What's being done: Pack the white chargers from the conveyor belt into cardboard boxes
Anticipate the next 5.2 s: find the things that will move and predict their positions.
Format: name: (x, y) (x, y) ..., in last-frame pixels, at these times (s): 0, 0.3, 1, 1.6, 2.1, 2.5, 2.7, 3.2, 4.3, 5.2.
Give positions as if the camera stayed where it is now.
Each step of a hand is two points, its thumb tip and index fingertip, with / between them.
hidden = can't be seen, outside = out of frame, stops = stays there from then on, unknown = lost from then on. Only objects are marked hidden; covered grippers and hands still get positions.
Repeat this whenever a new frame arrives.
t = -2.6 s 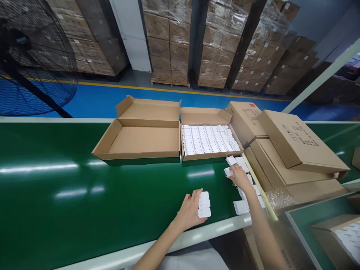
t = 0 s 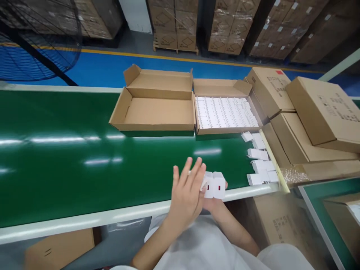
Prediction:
row of white chargers: hidden (166, 161) (127, 121) (124, 119) (128, 117) stops
row of white chargers: hidden hidden hidden hidden (245, 175) (238, 174) (227, 171) (230, 186) (234, 178) (212, 175)
white charger: hidden hidden hidden hidden hidden hidden hidden (249, 174) (234, 178) (213, 178)
white charger: hidden hidden hidden hidden hidden hidden hidden hidden (253, 151) (212, 165)
left hand: (203, 186)/(209, 166) (166, 192)/(177, 176) (130, 126)/(114, 119) (128, 122)/(114, 121) unknown

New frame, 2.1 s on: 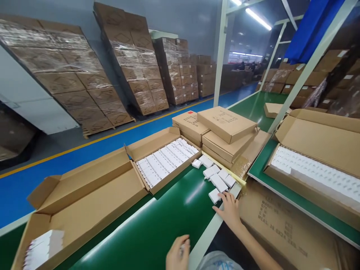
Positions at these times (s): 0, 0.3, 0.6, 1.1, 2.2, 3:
row of white chargers: (215, 196) (207, 201) (198, 207) (207, 220) (204, 210) (184, 226)
white charger: hidden hidden hidden (215, 193) (204, 209) (186, 229)
white charger: hidden hidden hidden hidden (206, 172) (179, 215)
right hand: (219, 204)/(220, 195) (209, 206)/(208, 204) (221, 198)/(212, 194) (212, 195)/(209, 191) (209, 178)/(198, 174) (186, 237)/(171, 208)

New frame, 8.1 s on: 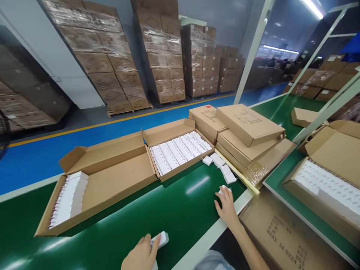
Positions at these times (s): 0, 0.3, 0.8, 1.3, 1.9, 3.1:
row of white chargers: (160, 240) (174, 237) (195, 232) (181, 234) (165, 245) (166, 246)
white charger: (224, 192) (213, 199) (196, 216) (182, 223) (165, 233) (166, 240)
white charger: (230, 178) (230, 178) (230, 178) (201, 194) (178, 207) (162, 229)
white charger: (226, 170) (226, 170) (226, 170) (226, 170) (226, 170) (190, 201)
left hand: (157, 243)/(157, 243) (177, 240)/(177, 236) (195, 237)/(196, 212) (180, 239)/(184, 218) (168, 250)/(165, 231) (169, 257)/(162, 222)
right hand: (217, 200)/(214, 195) (207, 200)/(215, 195) (223, 185)/(221, 179) (205, 195)/(203, 192) (182, 212)/(178, 198) (194, 204)/(183, 197)

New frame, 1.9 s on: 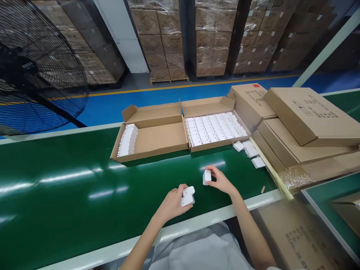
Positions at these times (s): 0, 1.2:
white charger: (207, 177) (190, 188)
white charger: (258, 162) (214, 176)
left hand: (189, 204)/(189, 190) (188, 209)/(188, 182)
right hand: (206, 182)/(204, 170) (216, 179)/(208, 171)

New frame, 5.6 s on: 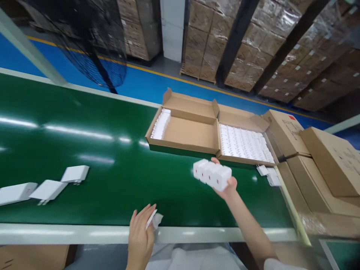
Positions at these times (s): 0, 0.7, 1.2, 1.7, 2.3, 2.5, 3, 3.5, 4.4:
row of white chargers: (211, 174) (166, 133) stops
white charger: (48, 191) (48, 191) (48, 191) (108, 212) (137, 222) (118, 229) (91, 230) (126, 210) (182, 207)
white charger: (75, 174) (75, 174) (75, 174) (146, 197) (137, 208) (121, 213) (97, 217) (132, 199) (180, 197)
white charger: (17, 194) (17, 194) (17, 194) (17, 194) (17, 194) (50, 209) (71, 221) (123, 195) (176, 194)
white charger: hidden outside outside outside outside outside outside outside (173, 185)
right hand: (214, 170)/(208, 159) (165, 120)/(163, 122) (104, 174)/(75, 169) (149, 199)/(136, 191) (105, 201)/(110, 197) (58, 211)/(40, 198) (82, 215)/(80, 209) (58, 191)/(18, 196) (173, 185)/(172, 184)

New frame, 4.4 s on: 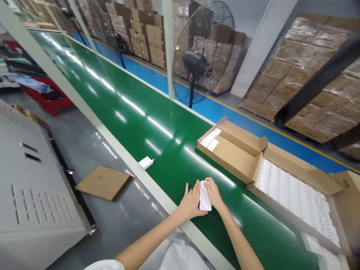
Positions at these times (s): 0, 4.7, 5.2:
white charger: (205, 202) (221, 139) (221, 139)
white charger: (146, 163) hidden (186, 212)
white charger: hidden (341, 269) (310, 264)
right hand: (205, 183)/(203, 183) (290, 209)/(296, 208) (272, 231)/(278, 223)

